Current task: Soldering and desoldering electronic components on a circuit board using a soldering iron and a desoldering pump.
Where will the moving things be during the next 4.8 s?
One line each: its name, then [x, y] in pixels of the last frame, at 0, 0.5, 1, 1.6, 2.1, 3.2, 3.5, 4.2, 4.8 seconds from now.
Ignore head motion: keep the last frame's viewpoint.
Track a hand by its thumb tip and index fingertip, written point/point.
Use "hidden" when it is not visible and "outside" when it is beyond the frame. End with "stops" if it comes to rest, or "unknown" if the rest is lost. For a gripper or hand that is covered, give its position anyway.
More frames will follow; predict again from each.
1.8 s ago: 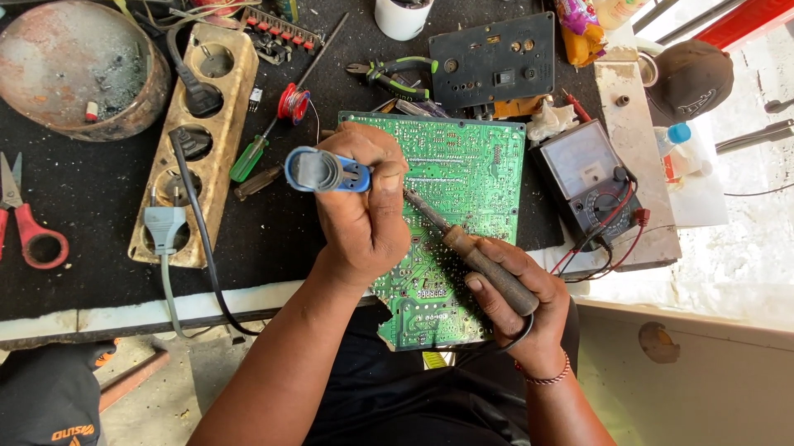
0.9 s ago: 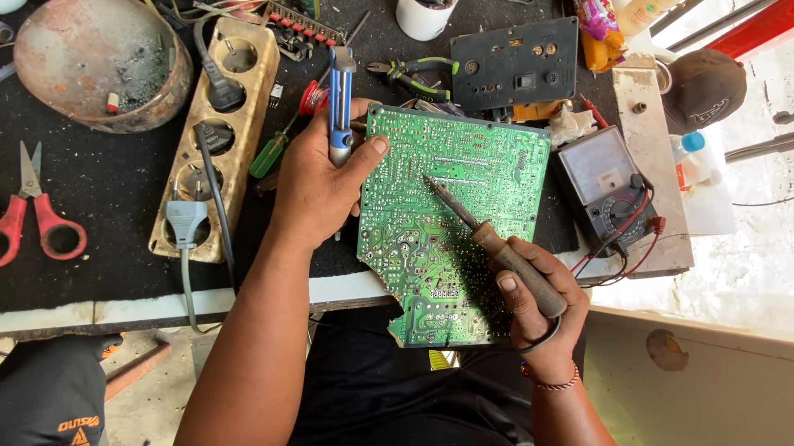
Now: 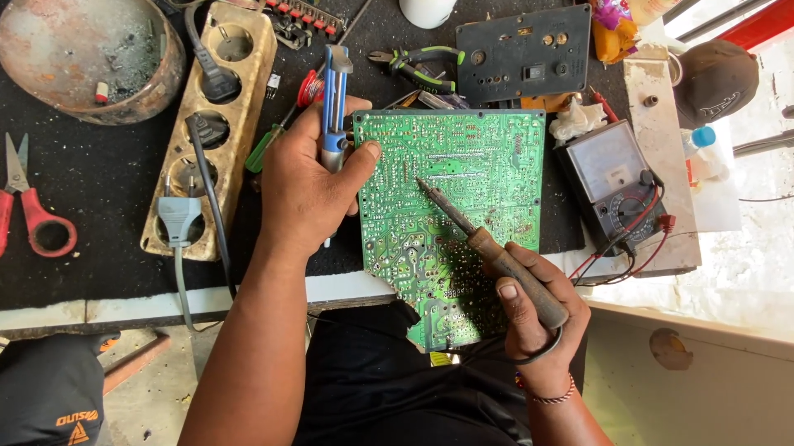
soldering iron: [495, 254] [492, 255] [489, 258] [490, 261] [491, 261] [492, 258] [486, 259] [479, 261] [506, 258]
right hand: [504, 284]/[516, 249] [500, 285]/[513, 251] [494, 289]/[511, 257] [493, 291]/[513, 260] [496, 290]/[514, 260] [498, 285]/[512, 254] [488, 290]/[503, 255] [478, 295]/[495, 263] [523, 290]/[531, 257]

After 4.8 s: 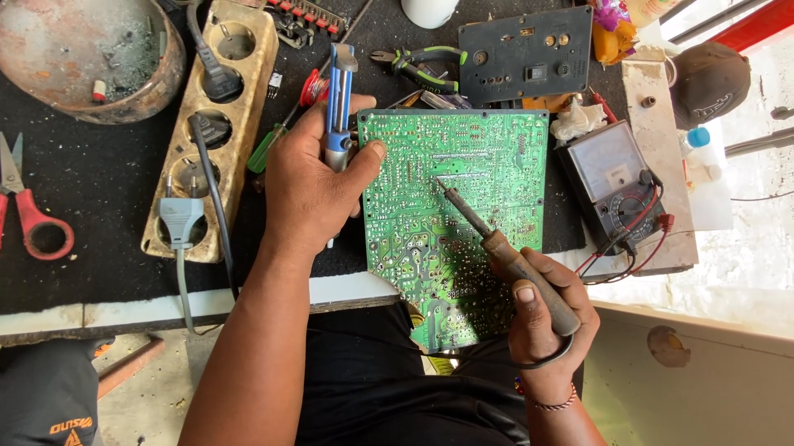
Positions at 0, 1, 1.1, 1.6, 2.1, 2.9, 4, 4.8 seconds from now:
green circuit board: [454, 223] [460, 239] [460, 235] [457, 227] [454, 222] [454, 223] [453, 228] [455, 231]
soldering iron: [510, 258] [512, 298] [507, 302] [494, 298] stops
blue desoldering pump: [337, 139] [317, 246] [312, 246] [316, 240] [316, 237] [316, 238] [318, 241] [234, 328]
left hand: [379, 144]/[369, 104] [360, 236]/[341, 199] [359, 239]/[337, 204] [352, 234]/[322, 211] [358, 235]/[327, 211] [358, 234]/[329, 211] [345, 234]/[332, 213] [207, 308]/[261, 330]
right hand: [528, 290]/[534, 258] [523, 333]/[528, 294] [514, 334]/[520, 298] [503, 322]/[511, 289] [505, 325]/[510, 281] [498, 327]/[504, 289] stops

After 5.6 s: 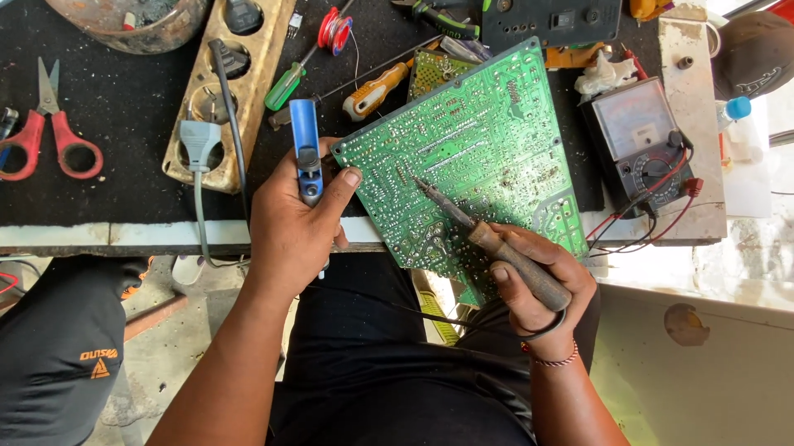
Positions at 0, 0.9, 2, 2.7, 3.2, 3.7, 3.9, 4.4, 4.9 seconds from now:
blue desoldering pump: [310, 183] [312, 179] [256, 159] [322, 177] [344, 197] [361, 226] [276, 189] [317, 170] [317, 168]
left hand: [353, 173]/[344, 152] [351, 173]/[344, 141] [293, 171]/[281, 121] [368, 176]/[351, 157] [394, 190]/[377, 179] [411, 209]/[404, 220] [343, 175]/[315, 155] [360, 165]/[349, 136] [361, 163]/[349, 138]
right hand: [500, 271]/[511, 242] [493, 275]/[505, 246] [484, 278]/[496, 254] [485, 278]/[496, 254] [485, 277]/[496, 254] [485, 277]/[497, 253] [493, 277]/[505, 250] [507, 274]/[518, 244] [501, 273]/[511, 244]

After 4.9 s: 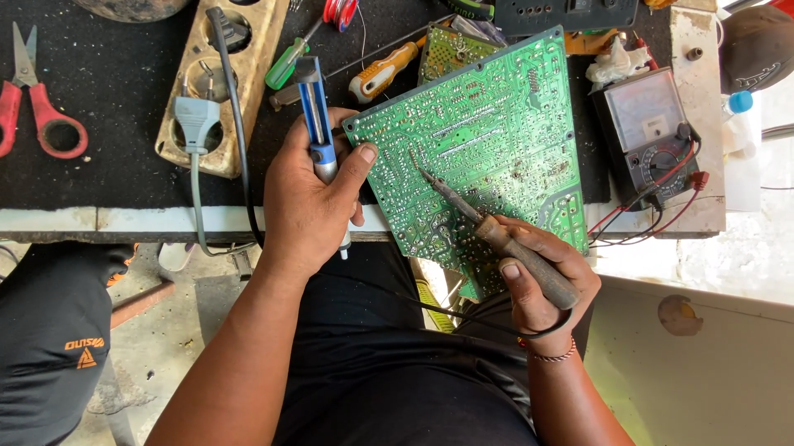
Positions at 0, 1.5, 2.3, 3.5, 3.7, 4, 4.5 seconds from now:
blue desoldering pump: [323, 152] [197, 181] [318, 165] stops
left hand: [369, 147]/[357, 120] [99, 133]/[232, 194] [357, 155]/[355, 125] stops

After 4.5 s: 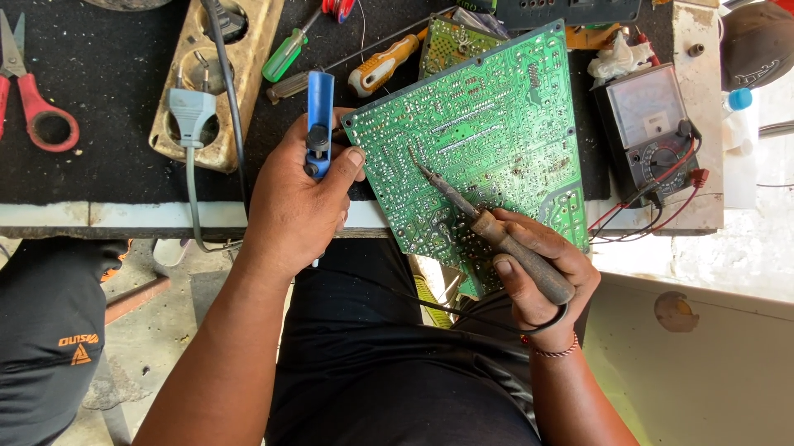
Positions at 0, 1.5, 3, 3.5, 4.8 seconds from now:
blue desoldering pump: [318, 160] [284, 160] [372, 212] [317, 147] [323, 149]
left hand: [358, 151]/[354, 120] [347, 168]/[314, 128] [409, 195]/[396, 178] [364, 146]/[347, 116] [362, 141]/[356, 126]
right hand: [502, 258]/[512, 230] [502, 259]/[513, 231] [503, 259]/[511, 232] [519, 255]/[528, 224] [502, 257]/[514, 229]

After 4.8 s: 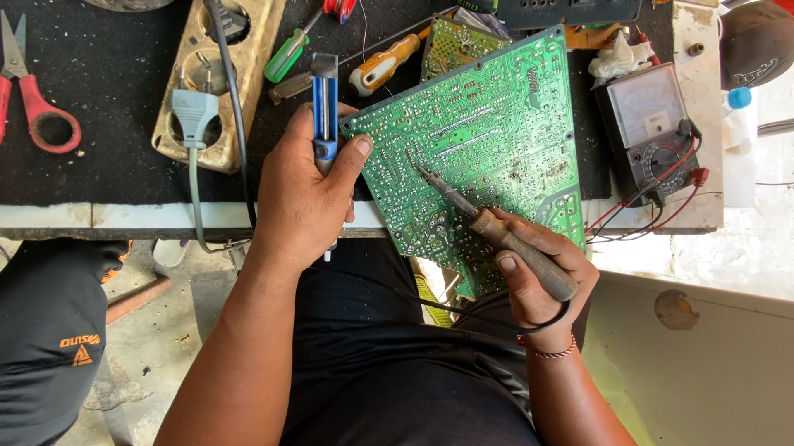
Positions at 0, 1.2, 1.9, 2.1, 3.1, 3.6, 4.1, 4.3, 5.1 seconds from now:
blue desoldering pump: [325, 149] [258, 165] [331, 163] [329, 157] [331, 148] [323, 151] stops
left hand: [364, 140]/[357, 125] [148, 91]/[290, 183] [363, 158]/[350, 131] [363, 150]/[348, 125] [365, 146]/[359, 117] [364, 146]/[359, 112] [365, 144]/[358, 106] stops

